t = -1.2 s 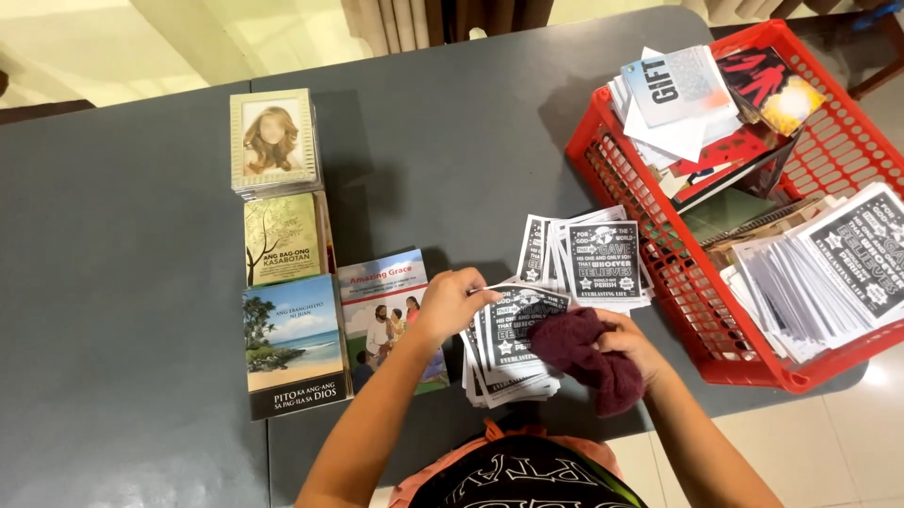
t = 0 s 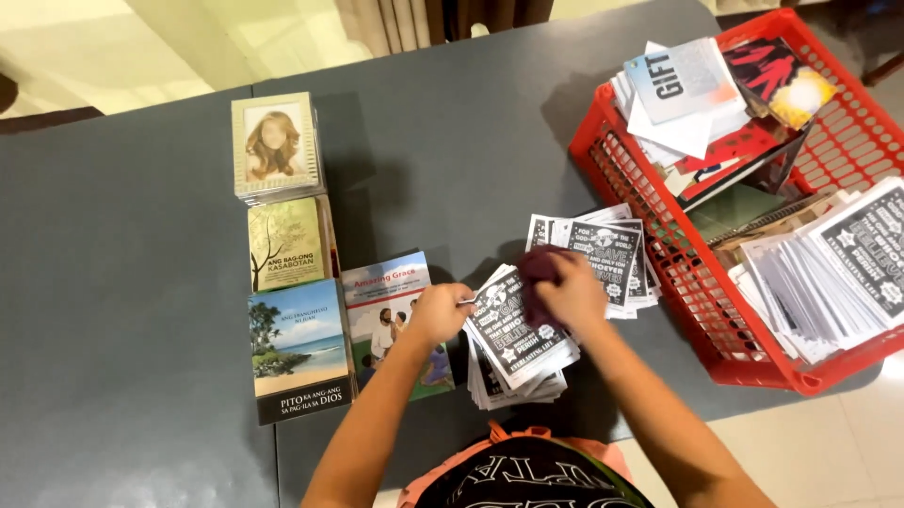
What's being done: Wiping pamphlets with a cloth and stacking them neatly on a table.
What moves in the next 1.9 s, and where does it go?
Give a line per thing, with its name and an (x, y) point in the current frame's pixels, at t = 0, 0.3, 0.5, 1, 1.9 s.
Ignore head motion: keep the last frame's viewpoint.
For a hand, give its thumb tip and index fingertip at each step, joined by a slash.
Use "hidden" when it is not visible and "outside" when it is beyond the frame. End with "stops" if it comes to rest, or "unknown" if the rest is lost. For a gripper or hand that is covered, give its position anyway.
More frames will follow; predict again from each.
maroon cloth: (542, 286) (584, 318) (570, 326) (595, 286) (574, 358)
black-and-white pamphlet: (520, 327) (522, 324) (525, 308) (606, 256) (602, 264)
left hand: (473, 308)/(472, 298) (478, 300)/(473, 293) (484, 285)/(479, 274) (476, 321)/(476, 291) (474, 326)/(453, 316)
right hand: (541, 288)/(551, 252) (604, 305)/(570, 274) (589, 319)/(566, 303) (602, 282)/(605, 248) (578, 348)/(582, 308)

